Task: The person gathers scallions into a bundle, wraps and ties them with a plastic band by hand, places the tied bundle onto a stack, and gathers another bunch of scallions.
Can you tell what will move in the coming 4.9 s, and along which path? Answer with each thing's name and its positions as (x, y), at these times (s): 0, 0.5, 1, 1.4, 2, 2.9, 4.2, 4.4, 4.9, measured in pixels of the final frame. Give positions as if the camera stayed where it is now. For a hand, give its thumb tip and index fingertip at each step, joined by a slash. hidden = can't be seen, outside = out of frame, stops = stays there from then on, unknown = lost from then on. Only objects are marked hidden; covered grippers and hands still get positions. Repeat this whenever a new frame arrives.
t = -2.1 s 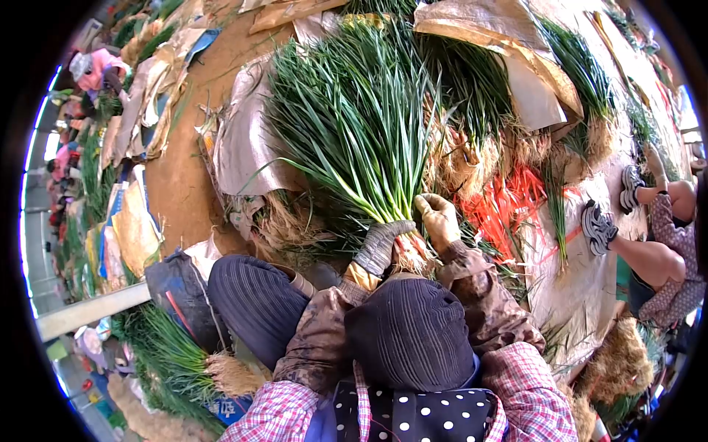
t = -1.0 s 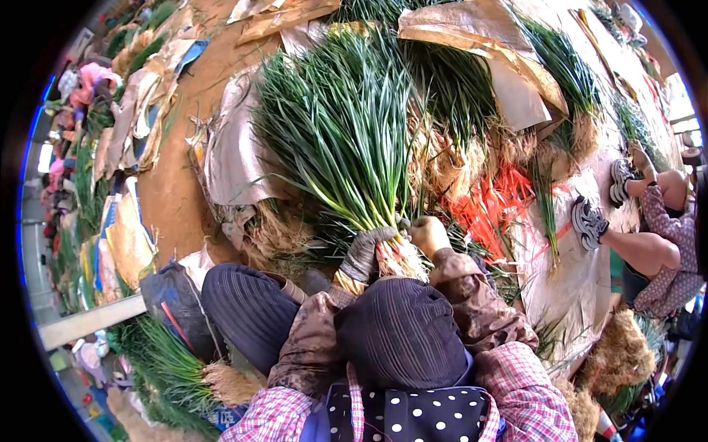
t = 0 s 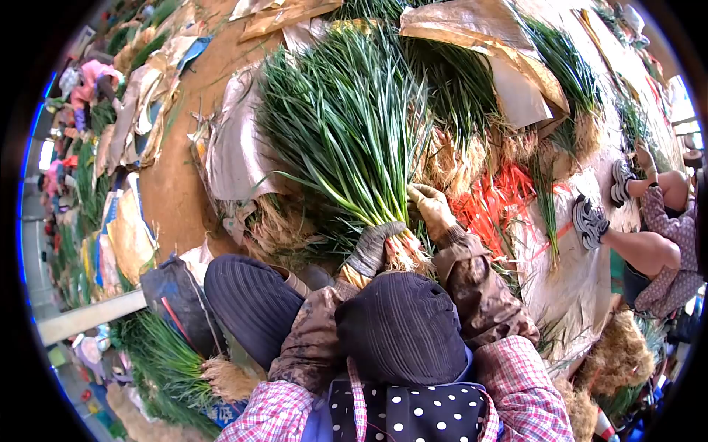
left hand: (397, 226)/(402, 223) (399, 225)/(412, 218) (399, 222)/(410, 217) (394, 225)/(403, 226) (387, 219)/(407, 209) (398, 228)/(407, 231) (396, 229)/(409, 224) (402, 229)/(411, 228) (396, 226)/(414, 220)
right hand: (409, 188)/(406, 188) (423, 232)/(425, 229) (441, 176)/(441, 183) (423, 198)/(412, 207) (410, 227)/(412, 224) (430, 247)/(422, 237) (414, 252)/(412, 258) (421, 208)/(422, 213) (424, 221)/(426, 222)

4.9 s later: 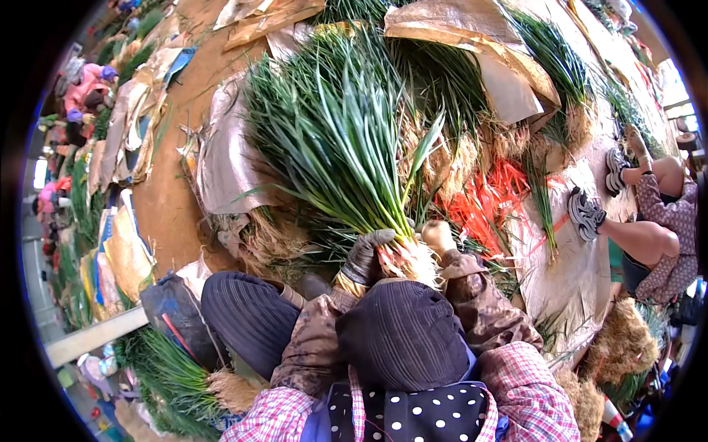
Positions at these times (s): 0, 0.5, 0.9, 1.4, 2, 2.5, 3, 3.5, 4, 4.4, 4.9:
left hand: (388, 234)/(407, 226) (388, 231)/(404, 221) (393, 229)/(414, 224) (390, 229)/(406, 226) (379, 225)/(395, 215) (388, 226)/(402, 237) (393, 237)/(408, 226) (394, 230)/(406, 217) (403, 227)/(421, 223) (394, 231)/(410, 223) (395, 230)/(406, 211)
right hand: (419, 224)/(420, 225) (440, 175)/(439, 179) (425, 211)/(418, 213) (411, 197)/(404, 202) (419, 201)/(428, 191) (404, 200)/(404, 200) (418, 210)/(414, 211) (451, 164)/(458, 168) (426, 217)/(420, 215) (411, 217)/(407, 219) (472, 158)/(478, 159)

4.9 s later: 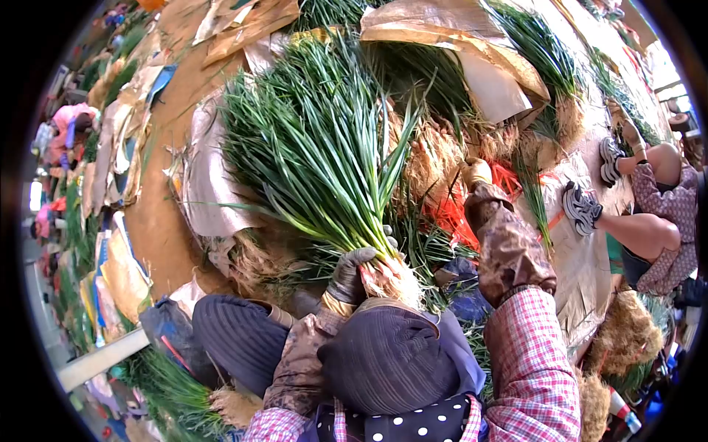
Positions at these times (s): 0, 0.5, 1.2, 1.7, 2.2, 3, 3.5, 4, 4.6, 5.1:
bunch of green scallions: (336, 197) (346, 201) (236, 237) (218, 266) (145, 426) (204, 417) (215, 423) (215, 423) (215, 423) (205, 431)
left hand: (375, 252)/(387, 229) (381, 251)/(397, 260) (274, 261)/(318, 238) (276, 294)/(270, 278) (175, 433)/(171, 427) (208, 406)/(213, 404) (256, 433)/(257, 433) (263, 423)/(266, 417) (247, 433)/(248, 440) (223, 417)/(229, 411)
right hand: (458, 162)/(465, 162) (399, 231)/(397, 231) (445, 339)/(451, 275) (258, 364)/(230, 354) (248, 409)/(255, 387) (195, 423)/(176, 414) (242, 412)/(237, 397) (229, 407)/(225, 398) (195, 381)/(197, 368) (206, 414)/(215, 410)

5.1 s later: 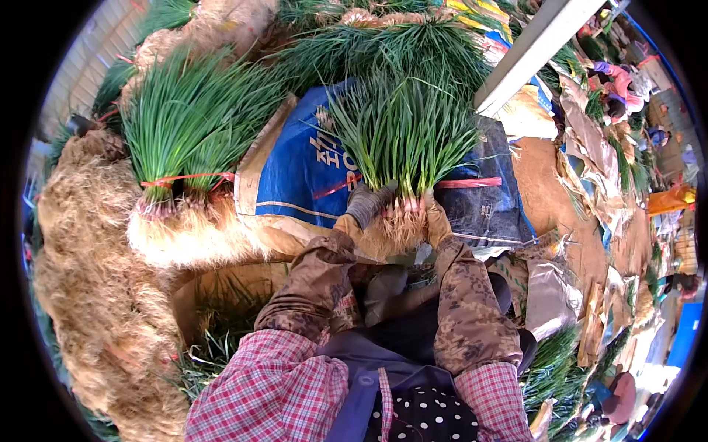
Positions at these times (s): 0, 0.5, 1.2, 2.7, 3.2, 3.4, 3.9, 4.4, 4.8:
red plastic band: (456, 183) (456, 183) (461, 185) (418, 161) (417, 156) (408, 164) (409, 165) (413, 177) (415, 175)
left hand: (395, 187)/(384, 185) (413, 194)/(405, 190) (354, 214)/(348, 208) (402, 172)/(400, 169) (413, 167)/(412, 162) (416, 180)/(416, 171) (411, 181)/(410, 176) (414, 169)/(413, 167) (417, 165)/(413, 175)
right hand: (431, 192)/(413, 189) (393, 219)/(393, 212) (468, 180)/(467, 193) (418, 174)/(415, 172) (415, 181)/(411, 176) (411, 186)/(409, 179) (426, 149)/(412, 153) (448, 166)/(439, 170) (449, 172)/(440, 180)

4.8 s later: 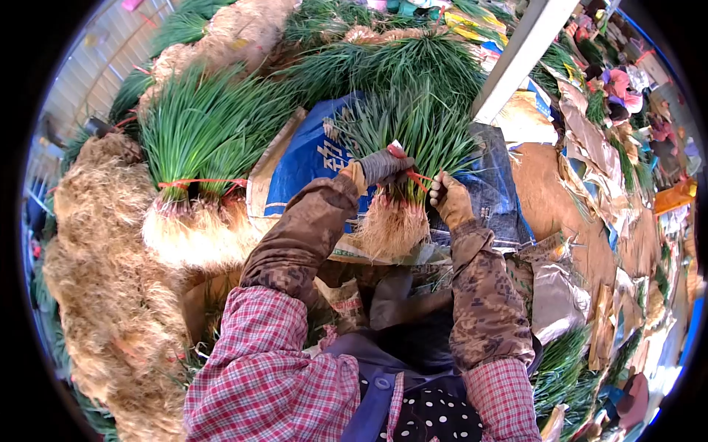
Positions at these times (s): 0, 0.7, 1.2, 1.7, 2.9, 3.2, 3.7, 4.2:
bunch of green scallions: (407, 152) (398, 156) (398, 153) (380, 143) (390, 156) (389, 155) (380, 154) (377, 149)
red plastic band: (414, 176) (399, 183) (414, 196) (374, 186) (396, 178) (397, 182) (404, 186) (406, 184)
left hand: (414, 166)/(411, 175) (400, 171)/(394, 179) (408, 196)/(400, 189) (418, 183)/(417, 178) (399, 186)/(393, 168) (401, 190)/(393, 167) (394, 189)/(399, 172) (397, 186)/(400, 172)
right hand: (445, 171)/(437, 179) (389, 204)/(395, 203) (351, 226)/(357, 214) (390, 172)/(390, 160) (406, 192)/(407, 183) (405, 192)/(402, 193) (410, 187)/(414, 189) (419, 178)/(414, 160)

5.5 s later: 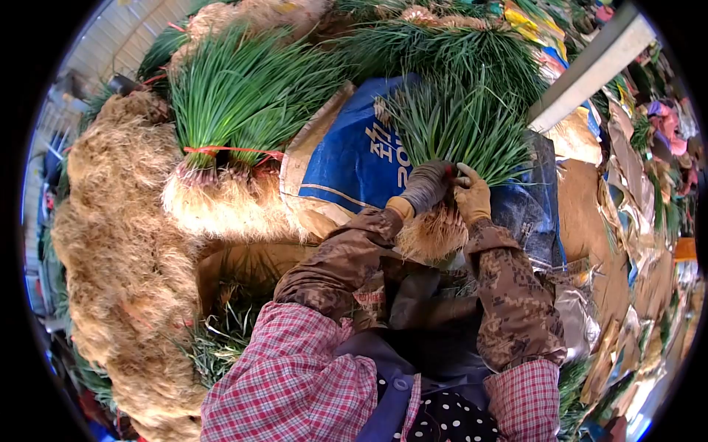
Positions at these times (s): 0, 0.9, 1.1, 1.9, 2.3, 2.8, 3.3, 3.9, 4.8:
bunch of green scallions: (449, 149) (452, 151) (452, 150) (458, 152) (452, 156) (447, 154) (431, 148) (443, 154) (474, 154)
red plastic band: (451, 177) (457, 180) (461, 180) (456, 185) (456, 186) (441, 184) (429, 180) (428, 188) (443, 182)
left hand: (451, 184)/(457, 175) (445, 177)/(445, 173) (447, 176)/(445, 171) (442, 167)/(442, 166) (441, 170)/(440, 166) (457, 183)/(456, 193) (465, 174)/(473, 183) (477, 175)/(484, 183) (466, 195)/(464, 201)
right hand: (458, 184)/(461, 166) (453, 180)/(454, 171) (457, 173)/(456, 165) (474, 177)/(462, 183) (478, 178)/(461, 180) (470, 175)/(455, 168) (466, 177)/(463, 196) (463, 204)/(452, 224) (447, 225)/(449, 230)

